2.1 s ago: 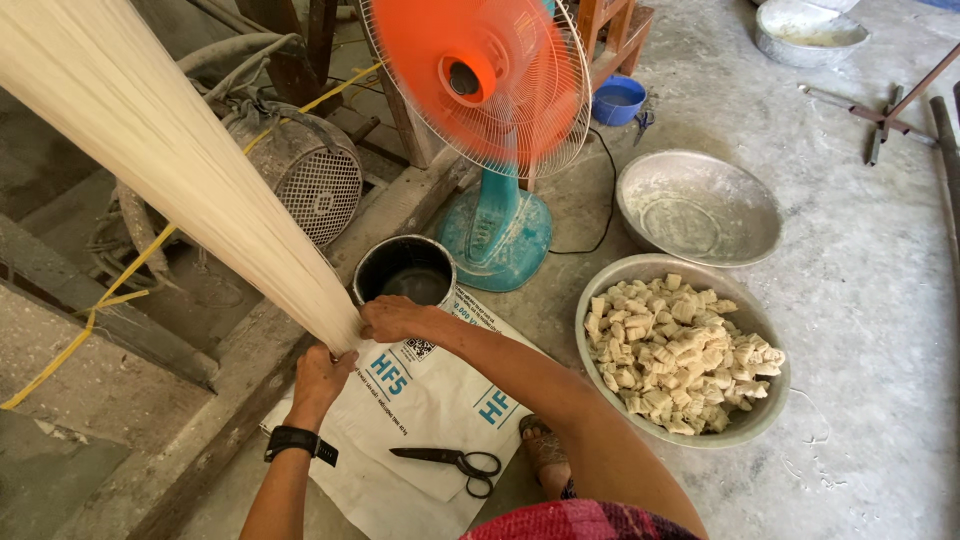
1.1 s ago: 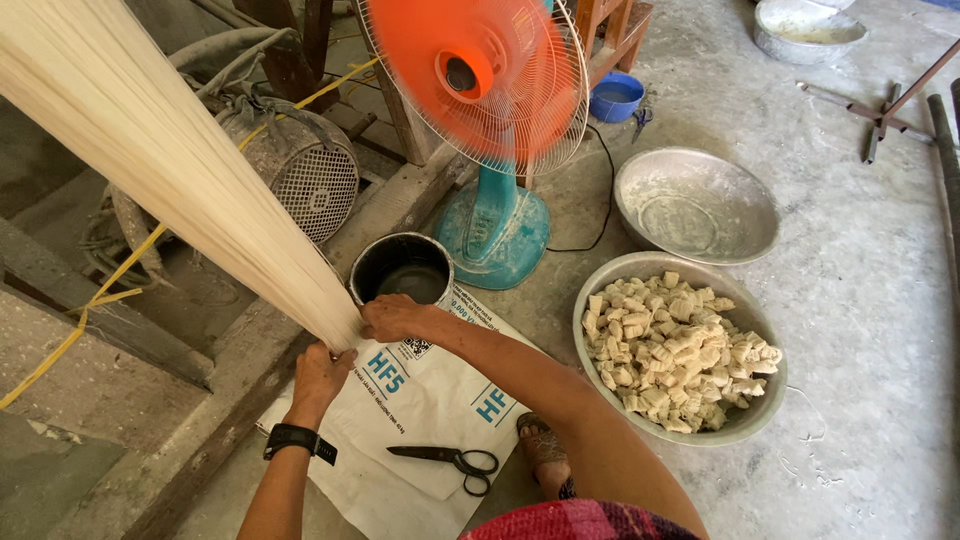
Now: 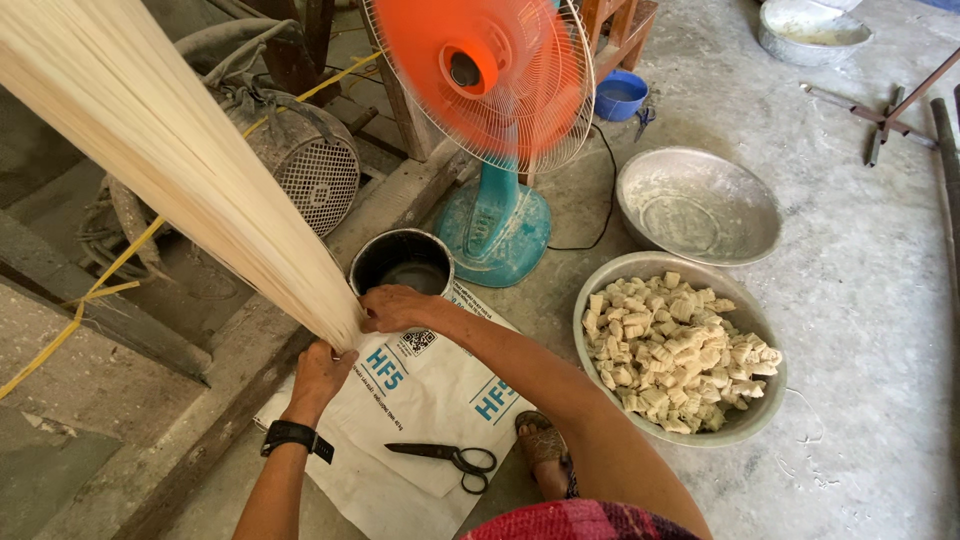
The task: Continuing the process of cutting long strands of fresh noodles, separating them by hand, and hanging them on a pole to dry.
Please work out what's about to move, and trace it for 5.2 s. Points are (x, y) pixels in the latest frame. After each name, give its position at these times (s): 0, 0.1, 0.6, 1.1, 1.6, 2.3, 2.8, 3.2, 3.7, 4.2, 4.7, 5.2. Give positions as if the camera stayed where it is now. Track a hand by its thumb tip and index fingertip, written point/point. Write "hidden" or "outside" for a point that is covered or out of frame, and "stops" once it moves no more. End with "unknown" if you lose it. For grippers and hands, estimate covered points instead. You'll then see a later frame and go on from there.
bundle of fresh noodle strands: (202, 180) (204, 180) (203, 180) (202, 182) (217, 183) (217, 188) (216, 187) (217, 185) (214, 187) (215, 188) (219, 193) (225, 198)
left hand: (359, 356)/(346, 358) (357, 359)/(344, 357) (358, 354)/(344, 354) (357, 357)/(346, 358) (364, 360)/(349, 355) (361, 362)/(352, 355) (367, 366)/(345, 347) (368, 351)/(340, 328) (365, 342)/(340, 325) (365, 347)/(341, 336) (366, 351)/(349, 339) (363, 352)/(349, 341)
right hand: (351, 340)/(371, 330) (352, 340)/(371, 331) (349, 347)/(365, 330) (342, 339)/(352, 329) (356, 333)/(372, 330) (350, 343)/(372, 333) (352, 344)/(375, 334) (357, 344)/(379, 333) (361, 346)/(379, 334) (365, 347)/(381, 336) (370, 346)/(384, 335) (373, 346)/(384, 339)

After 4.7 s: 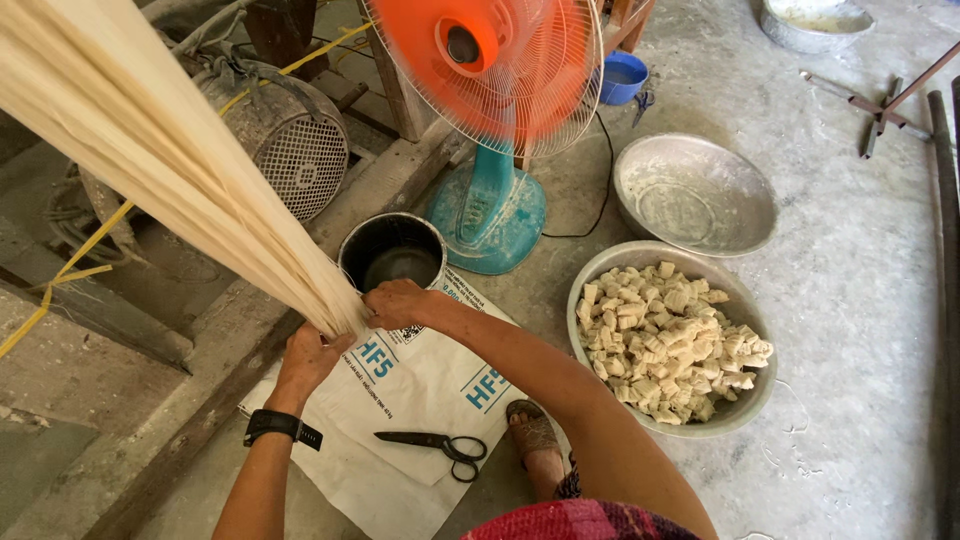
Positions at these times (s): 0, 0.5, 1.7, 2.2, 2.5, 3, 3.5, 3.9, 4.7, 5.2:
black scissors: (441, 442) (441, 442) (441, 442) (441, 442) (441, 442) (442, 437) (440, 399) (421, 271) (402, 248) (369, 247)
bundle of fresh noodle strands: (195, 172) (202, 178) (203, 206) (240, 225) (288, 224) (271, 232) (261, 234) (263, 223) (236, 236) (256, 226)
left hand: (355, 342)/(337, 328) (352, 342)/(337, 331) (143, 251)/(159, 235) (152, 208)/(208, 173) (196, 215)/(310, 181) (336, 239)/(299, 196) (302, 233)/(282, 223) (309, 238)/(291, 228) (285, 270)/(269, 257) (304, 277)/(286, 253)
right hand: (358, 337)/(373, 325) (362, 337)/(373, 329) (463, 532)/outside outside/(402, 528) (460, 453)/(469, 436) (464, 469)/(462, 440) (471, 418)/(477, 421) (424, 293)/(461, 285) (440, 279)/(449, 279) (434, 318)/(413, 241)

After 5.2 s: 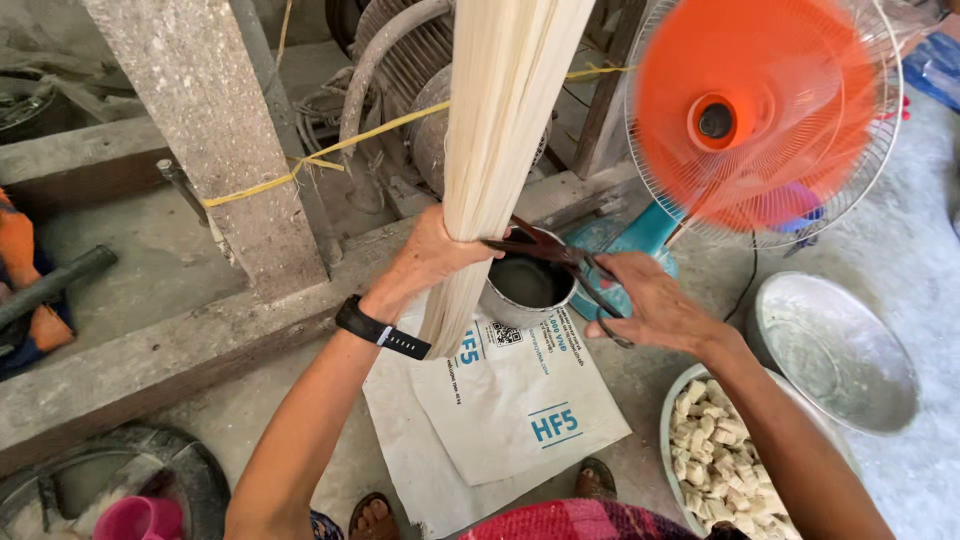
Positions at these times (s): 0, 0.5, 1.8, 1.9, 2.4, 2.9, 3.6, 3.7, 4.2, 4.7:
black scissors: (562, 255) (527, 236) (520, 255) (517, 256) (520, 423) (521, 431) stops
bundle of fresh noodle strands: (483, 195) (484, 217) (462, 285) (445, 327) (478, 319) (621, 374) outside outside hidden hidden
left hand: (509, 254)/(498, 228) (514, 273)/(507, 253) (496, 293)/(482, 308) (504, 306)/(489, 313) (522, 317)/(513, 316) (673, 397)/(671, 375) outside outside outside outside
right hand: (585, 341)/(595, 268) (548, 285)/(577, 242) (574, 295)/(597, 280) (549, 298)/(588, 286) (527, 459)/(538, 431) (580, 413)/(609, 366) outside outside unknown

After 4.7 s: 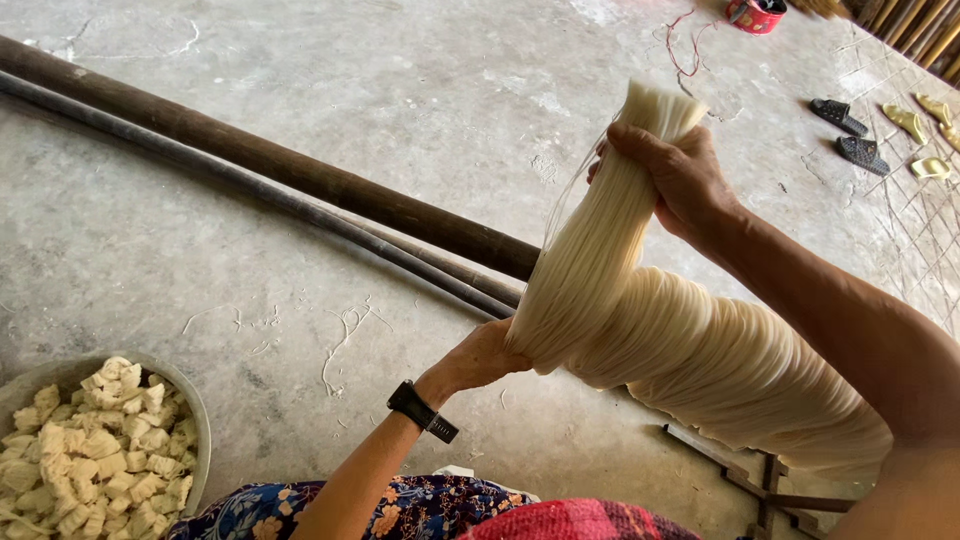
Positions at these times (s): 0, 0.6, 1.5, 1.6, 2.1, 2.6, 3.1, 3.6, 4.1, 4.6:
bundle of fresh noodle strands: (597, 240) (571, 293) hidden hidden hidden hidden hidden hidden hidden hidden
right hand: (601, 134)/(611, 145) (570, 230)/(582, 210) outside outside unknown

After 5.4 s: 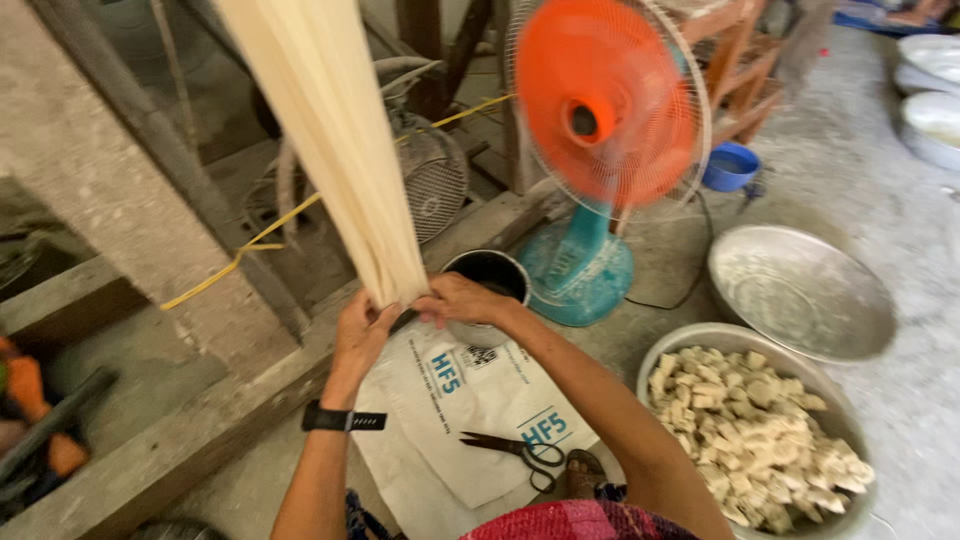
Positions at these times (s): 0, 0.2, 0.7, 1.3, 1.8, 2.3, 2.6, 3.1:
bundle of fresh noodle strands: (342, 150) (348, 159) (352, 166) (355, 168) (355, 170) (359, 175) stops

